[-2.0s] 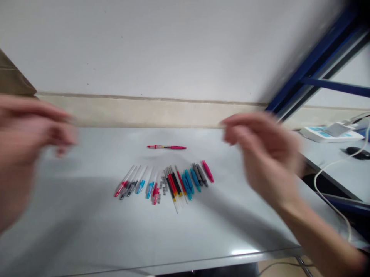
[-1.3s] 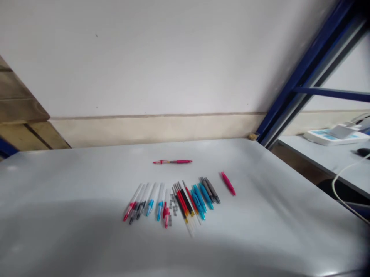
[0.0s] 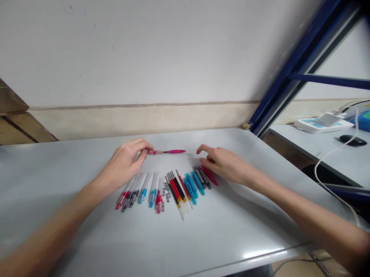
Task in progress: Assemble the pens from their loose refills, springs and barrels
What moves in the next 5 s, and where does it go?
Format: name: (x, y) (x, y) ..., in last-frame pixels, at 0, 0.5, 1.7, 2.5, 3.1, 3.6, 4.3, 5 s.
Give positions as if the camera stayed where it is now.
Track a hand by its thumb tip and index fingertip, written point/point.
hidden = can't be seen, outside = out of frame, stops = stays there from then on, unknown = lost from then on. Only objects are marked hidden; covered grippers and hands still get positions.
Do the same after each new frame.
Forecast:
clear pen barrel with red clicker: (159, 152) (160, 153) (167, 165) (165, 167) (163, 165) (160, 164) hidden hidden
red pen grip section: (177, 152) (178, 148) (177, 163) (179, 164) (178, 161) hidden hidden hidden
black ink refill: (166, 152) (167, 151) (171, 164) (171, 166) (171, 162) (168, 162) (160, 153) (162, 151)
left hand: (147, 149)/(153, 154) (152, 155)/(159, 148) (164, 161)/(164, 167) (159, 163)/(154, 174) (160, 160)/(159, 165) (160, 162)/(158, 170) (144, 153)/(146, 161) (147, 154)/(149, 162)
right hand: (202, 158)/(197, 155) (178, 149)/(177, 152) (173, 159)/(169, 163) (177, 159)/(173, 164) (183, 158)/(173, 163) (175, 161)/(172, 166) (172, 172)/(169, 181) (166, 192)/(164, 204)

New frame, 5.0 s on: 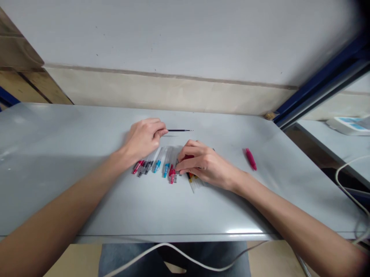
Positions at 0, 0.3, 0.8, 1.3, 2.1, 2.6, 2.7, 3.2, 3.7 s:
red pen grip section: (251, 159) (251, 159) (253, 159) (229, 160) (221, 160) (221, 160) (221, 160) (221, 160) hidden
black ink refill: (176, 130) (175, 131) (177, 133) (178, 134) (180, 135) (184, 128) (182, 125) (199, 158) (199, 167)
left hand: (163, 129)/(164, 137) (163, 130)/(164, 137) (163, 131)/(163, 139) (166, 133)/(166, 141) (167, 134)/(166, 143) (173, 132)/(173, 139) (174, 130)/(175, 136) (167, 129)/(170, 123) (145, 130)/(140, 132)
right hand: (182, 167)/(177, 177) (187, 160)/(180, 167) (250, 141)/(250, 147) (224, 148)/(223, 153) (224, 144)/(220, 151) (198, 128)/(192, 124) (197, 118)/(193, 120) (191, 134)/(201, 147) (190, 141)/(201, 151)

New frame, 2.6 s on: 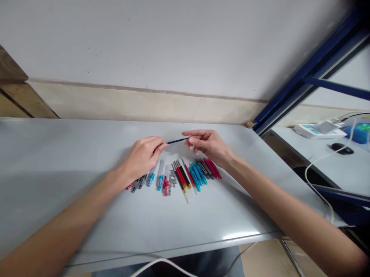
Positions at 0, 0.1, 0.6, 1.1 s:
black ink refill: (176, 141) (174, 138) (191, 169) (191, 176)
left hand: (165, 144)/(165, 151) (166, 143)/(167, 148) (159, 142)/(162, 136) (138, 143)/(132, 145)
right hand: (188, 141)/(182, 136) (187, 132)/(183, 132) (183, 146)/(192, 157) (182, 152)/(192, 161)

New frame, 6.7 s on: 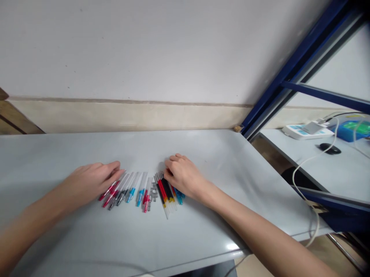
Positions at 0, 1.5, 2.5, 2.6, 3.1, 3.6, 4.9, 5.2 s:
clear pen barrel with red clicker: hidden (140, 164) (139, 162) (139, 162) (141, 162) (143, 163) (128, 167) (128, 165)
red ink refill: hidden (163, 153) (162, 151) (160, 153) (151, 160) (151, 162) (150, 164) (151, 158)
right hand: (168, 169)/(171, 176) (174, 144)/(173, 148) (174, 143)/(173, 146) (172, 146)/(170, 148) (160, 158)/(161, 162) (160, 160)/(160, 163) (154, 163)/(151, 170) (161, 159)/(159, 163)

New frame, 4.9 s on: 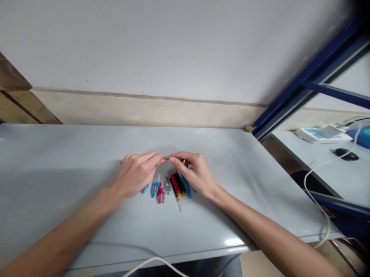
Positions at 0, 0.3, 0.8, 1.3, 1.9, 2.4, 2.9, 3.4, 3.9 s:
small metal spring: hidden hidden hidden (168, 190) (174, 153) (173, 158) (171, 161) (167, 159) (163, 158)
left hand: (160, 159)/(160, 166) (155, 158)/(163, 159) (159, 156)/(156, 162) (159, 157)/(156, 165) (161, 162)/(168, 162) (163, 163)/(169, 164) (163, 164)/(169, 167) (168, 167)/(167, 169) (157, 159)/(162, 161)
right hand: (171, 158)/(166, 165) (176, 155)/(174, 159) (167, 179)/(166, 177) (167, 192)/(171, 187) (177, 152)/(176, 152) (175, 157)/(175, 155) (172, 161)/(173, 160) (169, 163)/(173, 172) (183, 147)/(180, 149)

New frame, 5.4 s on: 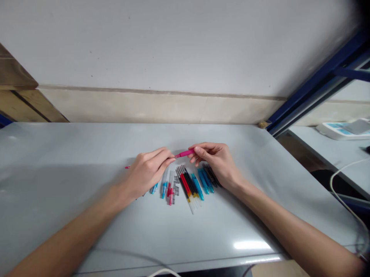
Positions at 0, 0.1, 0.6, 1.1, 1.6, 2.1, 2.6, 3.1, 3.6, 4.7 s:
clear pen barrel with red clicker: (149, 162) (148, 162) (151, 163) (151, 162) (150, 161) (151, 161) (151, 161) (152, 161) (155, 163) (171, 155)
left hand: (172, 158)/(173, 165) (172, 157)/(173, 164) (173, 159)/(174, 164) (173, 160)/(175, 162) (173, 159)/(175, 161) (172, 158)/(174, 159) (173, 158)/(175, 161) (173, 161)/(177, 157) (181, 168)/(204, 148) (171, 156)/(174, 154)
right hand: (193, 146)/(189, 152) (195, 145)/(190, 152) (195, 147)/(191, 150) (193, 149)/(190, 150) (192, 150)/(190, 150) (193, 152)/(193, 152) (192, 151)/(191, 155) (191, 151)/(191, 158) (188, 158)/(186, 164) (195, 147)/(197, 162)

